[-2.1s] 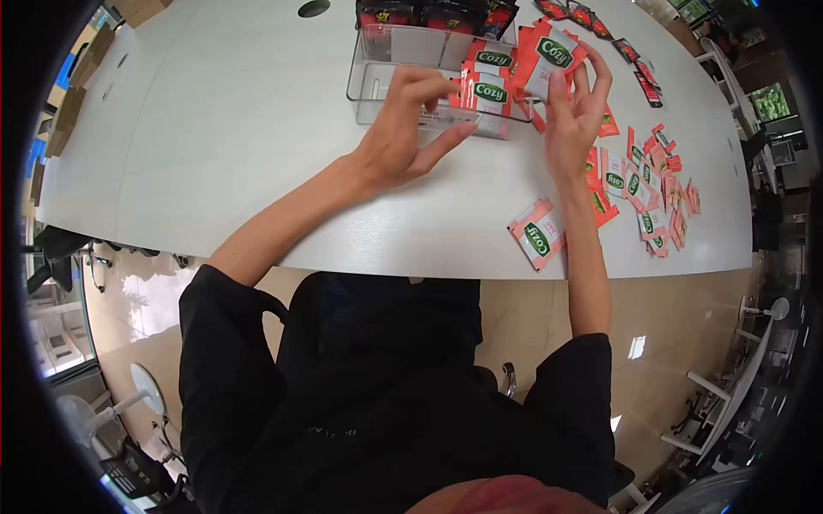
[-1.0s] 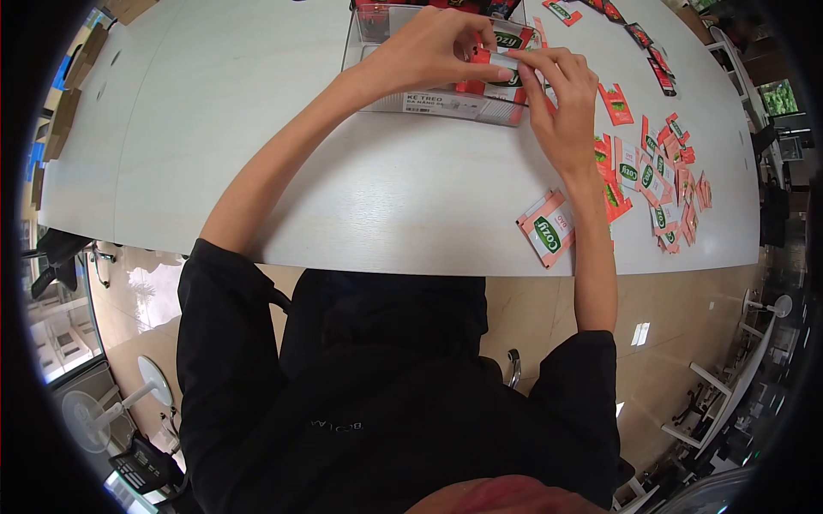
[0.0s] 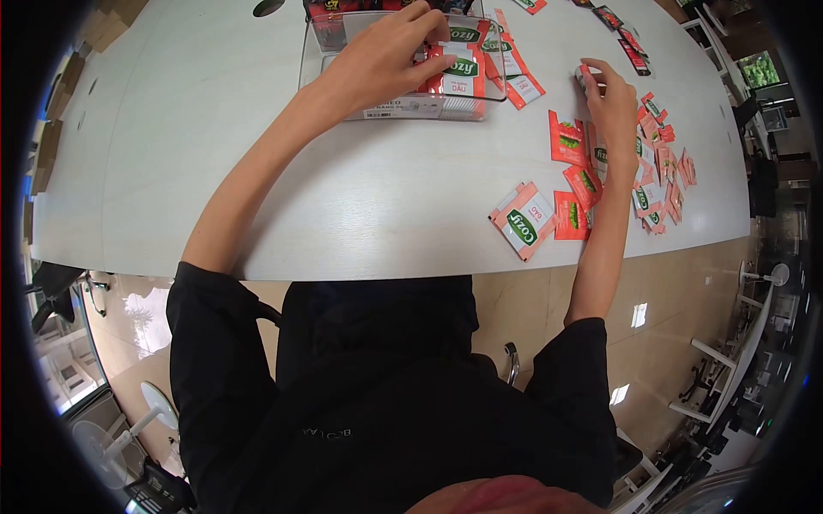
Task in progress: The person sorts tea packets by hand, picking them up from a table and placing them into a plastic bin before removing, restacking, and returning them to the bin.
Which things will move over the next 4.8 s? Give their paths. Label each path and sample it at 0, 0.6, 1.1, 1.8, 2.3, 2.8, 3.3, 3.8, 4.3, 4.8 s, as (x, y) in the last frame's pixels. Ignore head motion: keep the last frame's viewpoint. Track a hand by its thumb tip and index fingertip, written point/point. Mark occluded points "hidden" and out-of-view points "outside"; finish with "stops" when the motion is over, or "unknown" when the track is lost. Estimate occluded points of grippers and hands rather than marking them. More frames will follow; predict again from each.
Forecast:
red Cozy tea packet: (589, 80) (513, 49) (489, 50) (485, 48) (446, 78) (453, 76) (451, 72) (452, 75) (452, 75) hidden
red Cozy tea packet: (522, 87) (522, 87) (522, 87) (522, 87) (522, 87) (519, 92) (551, 79) (504, 34) (465, 51) (468, 67)
left hand: (453, 64)/(439, 42) (468, 65)/(477, 41) (467, 53)/(465, 31) (448, 58)/(450, 34) (457, 53)/(444, 47) (455, 49)/(452, 38) (439, 39)/(433, 32) (456, 61)/(447, 34) (460, 53)/(444, 21) (454, 68)/(432, 40)
right hand: (583, 74)/(583, 62) (536, 55)/(541, 44) (501, 68)/(519, 44) (496, 69)/(527, 27) (501, 57)/(493, 41) (500, 80)/(529, 48) (536, 79)/(557, 70) (529, 55)/(550, 27) (504, 61)/(504, 42) (515, 55)/(514, 28)

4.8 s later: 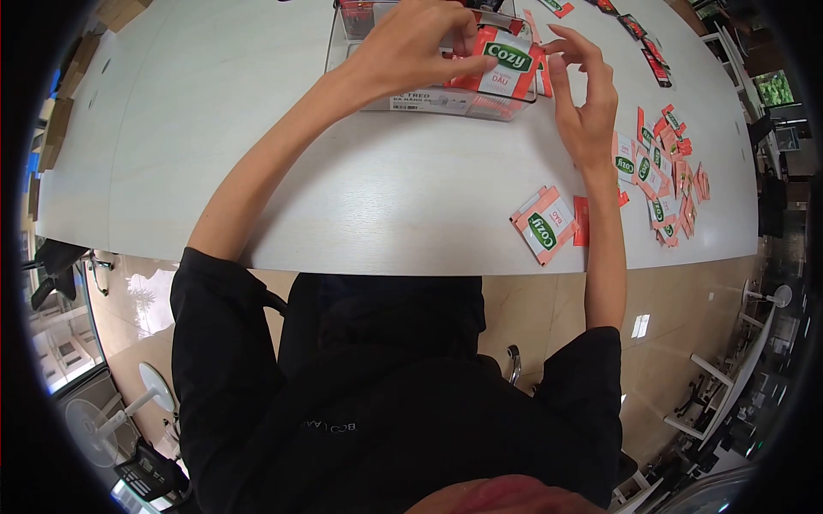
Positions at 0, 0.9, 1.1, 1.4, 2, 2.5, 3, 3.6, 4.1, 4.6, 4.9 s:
red Cozy tea packet: (504, 66) (482, 70) (482, 70) (482, 70) hidden hidden hidden hidden hidden hidden hidden
red Cozy tea packet: hidden (537, 75) (562, 59) (514, 42) (494, 53) (485, 63) (487, 61) (488, 72) (496, 69) (486, 77) (486, 77)
left hand: (485, 66)/(464, 35) (486, 44)/(472, 26) (486, 41)/(473, 27) (490, 44)/(469, 36) (488, 75)/(472, 30) (485, 91)/(485, 31) (483, 85)/(483, 33) (485, 98)/(505, 36) (497, 88)/(492, 60) (496, 37)/(490, 30) (470, 11)/(459, 9)
right hand: (549, 58)/(549, 31) (538, 91)/(542, 67) (570, 71)/(574, 63) (527, 74)/(519, 57) (528, 85)/(511, 63) (516, 93)/(504, 73) (518, 88)/(504, 71) (535, 77)/(527, 61) (534, 78)/(528, 67) (589, 54)/(587, 39) (530, 61)/(533, 27)

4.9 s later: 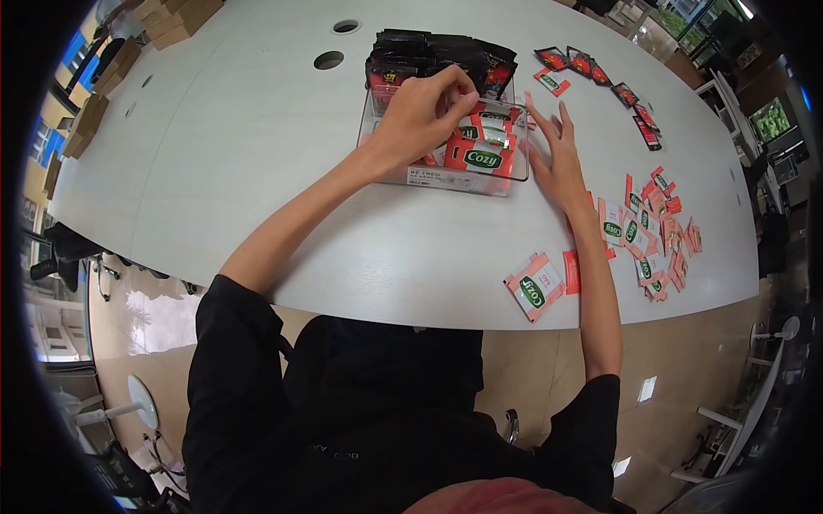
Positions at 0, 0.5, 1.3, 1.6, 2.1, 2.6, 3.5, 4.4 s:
pink Cozy tea packet: hidden (537, 135) (561, 157) (547, 169) stops
red Cozy tea packet: (574, 210) (574, 210) (574, 210) (582, 203) (596, 161) (525, 139) (496, 137) (492, 139)
left hand: (474, 100)/(466, 96) (475, 96)/(464, 91) (479, 103)/(467, 92) (476, 103)/(465, 92) (474, 103)/(463, 89) (488, 112)/(479, 97) (491, 130)/(490, 116) (484, 127)/(480, 112)
right hand: (526, 141)/(530, 109) (529, 143)/(533, 116) (568, 166)/(581, 141) (575, 205)/(579, 175) (590, 164)/(609, 155) (528, 153)/(556, 127) (508, 165)/(497, 148) (519, 158)/(514, 142)

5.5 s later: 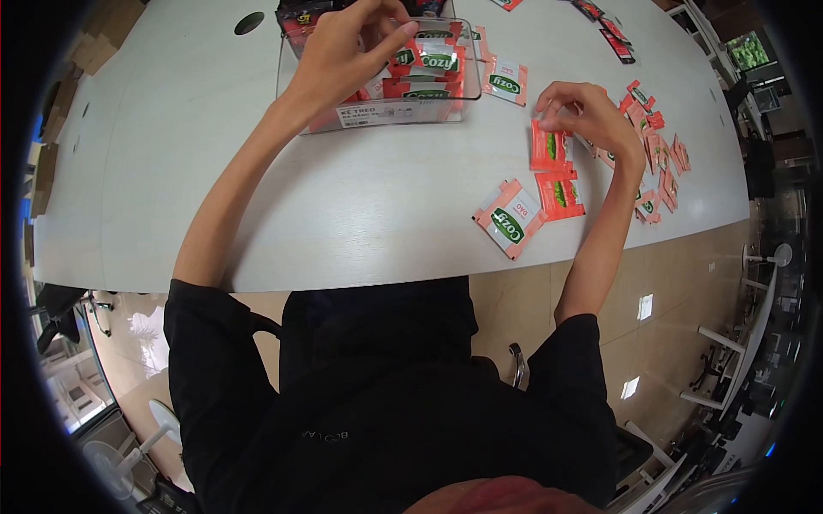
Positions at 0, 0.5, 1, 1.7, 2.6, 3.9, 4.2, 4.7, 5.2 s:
red Cozy tea packet: (550, 145) (461, 37) (440, 10) (434, 36) (428, 58) (428, 58) (428, 58) (428, 58) hidden
red Cozy tea packet: (559, 194) (559, 194) (559, 194) (559, 194) (559, 194) (561, 94) outside outside (431, 51)
left hand: (412, 31)/(398, 26) (422, 33)/(412, 33) (408, 22)/(402, 9) (411, 25)/(403, 17) (415, 20)/(400, 23) (544, 74)/(530, 49) (391, 19)/(389, 8) (428, 19)/(410, 12) (412, 72)/(400, 76)
right hand: (545, 127)/(548, 114) (490, 66)/(491, 60) (469, 71)/(460, 42) (488, 59)/(474, 29) (590, 95)/(586, 77) (597, 87)/(600, 78) outside (447, 0)/outside (455, 70)/(452, 62)

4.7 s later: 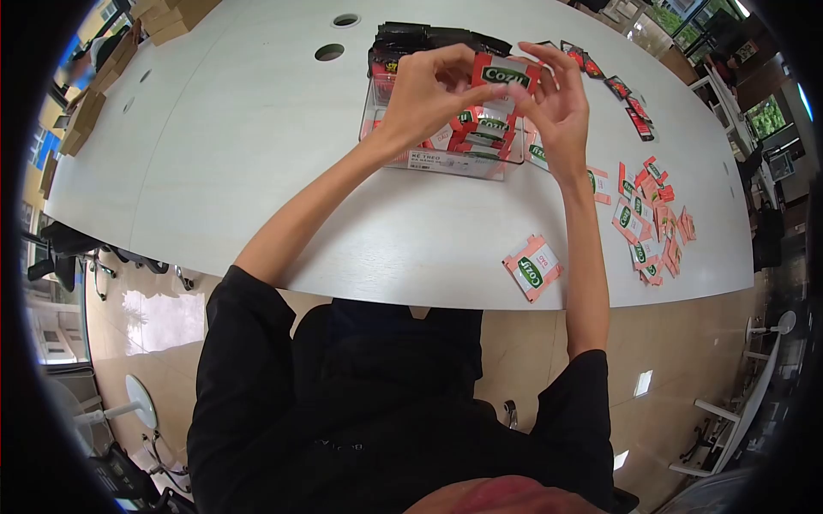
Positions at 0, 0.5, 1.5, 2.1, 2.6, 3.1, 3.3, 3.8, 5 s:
red Cozy tea packet: (504, 80) (490, 118) stops
red Cozy tea packet: hidden hidden hidden (590, 128) (571, 117) (581, 106) (561, 114) (544, 150) (487, 152)
left hand: (497, 94)/(482, 84) (474, 133)/(461, 134) (370, 100)/(357, 126) stops
right hand: (515, 83)/(524, 51) (506, 137)/(504, 130) (618, 161)/(629, 145) (592, 157)/(593, 141) (564, 134)/(562, 138) (597, 126)/(591, 108) (585, 138)/(574, 107) (559, 135)/(567, 129) (600, 134)/(597, 121)

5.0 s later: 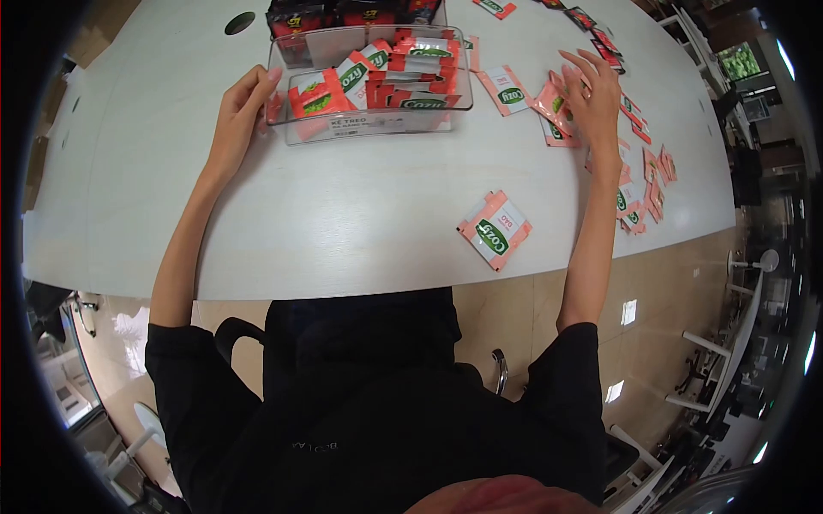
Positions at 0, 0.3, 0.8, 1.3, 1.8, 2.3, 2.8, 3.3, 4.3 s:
red Cozy tea packet: hidden hidden (601, 120) (607, 70) (444, 101) (458, 80) (422, 91) (417, 98) hidden
red Cozy tea packet: hidden hidden hidden hidden (622, 125) (622, 125) (622, 125) (622, 125) (616, 104)
right hand: (565, 68)/(561, 53) (607, 87)/(600, 85) (589, 97)/(605, 81) (603, 72)/(618, 61) (449, 105)/(467, 86) (464, 89)/(492, 54) (454, 101)/(434, 81) (491, 78)/(483, 53) (600, 102)/(623, 96)

